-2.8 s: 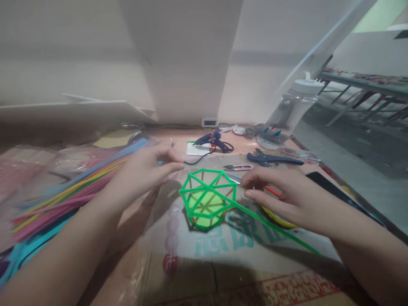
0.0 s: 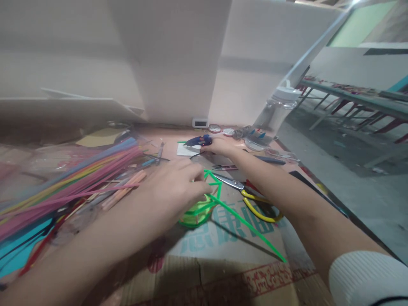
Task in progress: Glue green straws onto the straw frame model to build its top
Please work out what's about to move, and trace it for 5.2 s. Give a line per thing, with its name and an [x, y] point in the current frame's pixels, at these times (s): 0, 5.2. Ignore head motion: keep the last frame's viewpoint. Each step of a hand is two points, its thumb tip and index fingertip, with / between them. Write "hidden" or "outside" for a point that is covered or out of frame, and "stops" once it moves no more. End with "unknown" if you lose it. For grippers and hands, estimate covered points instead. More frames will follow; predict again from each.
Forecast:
long green straw: [250, 229] [256, 239]
blue hot glue gun: [200, 141] [261, 144]
right hand: [201, 150]/[204, 150] [248, 154]/[250, 165]

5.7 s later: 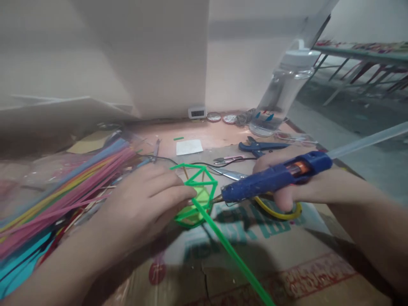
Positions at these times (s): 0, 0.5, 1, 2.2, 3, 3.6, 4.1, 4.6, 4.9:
green straw frame model: [196, 196] [193, 193] [192, 194] [194, 196] [188, 196] [186, 200] [182, 204] stops
long green straw: [233, 253] [227, 253] [226, 256] [244, 261] [245, 259] [232, 220] [221, 194] [226, 199] [225, 197]
blue hot glue gun: [277, 178] [266, 181] [267, 182] hidden [196, 133] stops
left hand: [182, 197]/[193, 197] [178, 198]/[192, 197] [178, 195]/[191, 198] [185, 196]/[191, 196] [153, 168]/[167, 156] [173, 188]/[181, 183] [179, 179]/[183, 184] [181, 180]/[183, 190] [180, 187]/[177, 196]
right hand: [270, 212]/[263, 189] [260, 217]/[261, 197] [257, 217]/[262, 196] unknown

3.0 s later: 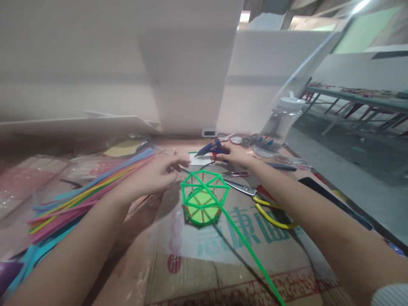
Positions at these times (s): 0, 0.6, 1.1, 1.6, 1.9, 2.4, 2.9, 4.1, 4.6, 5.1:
long green straw: [252, 253] [241, 222] [231, 199] [235, 204] [234, 203] [243, 205] [245, 208] [265, 233] stops
left hand: [180, 172]/[189, 164] [194, 190]/[198, 187] [203, 181]/[202, 187] [203, 183]/[201, 192] [201, 188]/[197, 196] [202, 188]/[197, 196] [201, 189]/[199, 197] [194, 172]/[197, 180] [194, 172]/[192, 176] [200, 177]/[203, 177]
right hand: [214, 157]/[215, 152] [236, 228]/[241, 214] [237, 203]/[230, 196] [234, 205]/[228, 200] [235, 204]/[230, 201] [236, 204]/[229, 201] [234, 207]/[229, 208] [233, 181]/[232, 183] [221, 196]/[215, 189] [220, 200]/[219, 201]

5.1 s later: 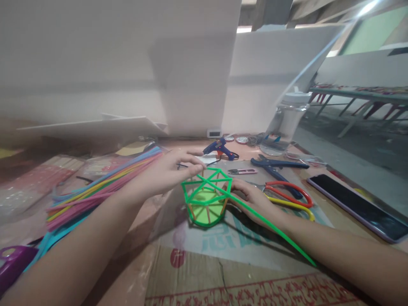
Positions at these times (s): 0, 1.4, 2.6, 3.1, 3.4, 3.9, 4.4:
green straw frame model: [207, 198] [207, 196] [207, 197] [213, 192] [211, 193] [204, 184] [201, 185]
long green straw: [274, 227] [274, 227] [274, 227] [279, 215] [272, 210] [238, 233] [224, 232]
scissors with red and yellow handles: [274, 193] [274, 193] [264, 191] [271, 150] [282, 152] [272, 165] [277, 173]
left hand: [204, 167]/[207, 169] [181, 138]/[182, 146] [169, 161]/[176, 158] [193, 203]/[191, 202] [191, 212]/[191, 202] [189, 192]/[188, 179] [187, 192]/[187, 194]
right hand: [225, 194]/[224, 196] [226, 195]/[224, 197] [276, 199]/[258, 186] [263, 163]/[264, 146] [271, 163]/[274, 149] [262, 168]/[263, 156] [270, 175]/[268, 160]

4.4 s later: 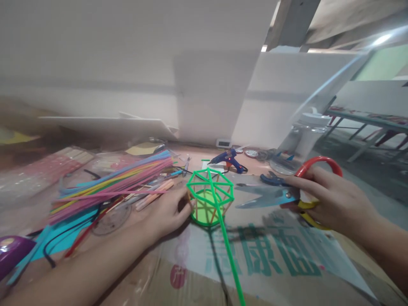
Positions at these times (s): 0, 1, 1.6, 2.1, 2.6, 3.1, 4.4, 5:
green straw frame model: [210, 197] [213, 197] [214, 197] [212, 192] [212, 200] [213, 203] [234, 218] [234, 218]
long green straw: [231, 253] [251, 267] [277, 264] [275, 257] [249, 279] [252, 291] [279, 281] [180, 214]
scissors with red and yellow handles: [293, 196] [275, 205] [275, 206] [268, 191] [271, 207] [273, 209] [274, 197] [278, 209]
left hand: [193, 202]/[193, 203] [195, 207]/[195, 209] [194, 208]/[196, 209] [193, 199]/[192, 206] [193, 207]/[190, 212] [195, 212]/[193, 213] outside/[290, 299] [185, 190]/[191, 191]
right hand: [285, 197]/[283, 180] [282, 195]/[264, 191] [283, 199]/[266, 193] [260, 194]/[262, 182] [274, 196]/[266, 193] [276, 196]/[266, 194] [267, 200]/[270, 183] [272, 224]/[265, 195]

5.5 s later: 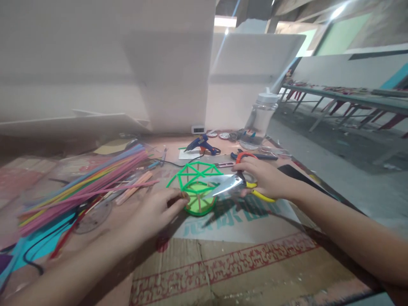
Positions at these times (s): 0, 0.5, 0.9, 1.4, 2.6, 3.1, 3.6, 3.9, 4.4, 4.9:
long green straw: [172, 181] [172, 181] [172, 181] [172, 181] [152, 200] [165, 207] stops
scissors with red and yellow handles: [241, 180] [245, 173] [239, 174] stops
left hand: [185, 198]/[185, 206] [175, 192]/[177, 197] [178, 197]/[181, 203] unknown
right hand: [238, 194]/[233, 171] [243, 179]/[242, 163] [231, 173]/[226, 171] [219, 184]/[217, 187] [230, 154]/[235, 161] [229, 155]/[238, 161] [215, 192]/[211, 181] [214, 190]/[213, 192] [216, 185]/[213, 188] [216, 184]/[210, 186]

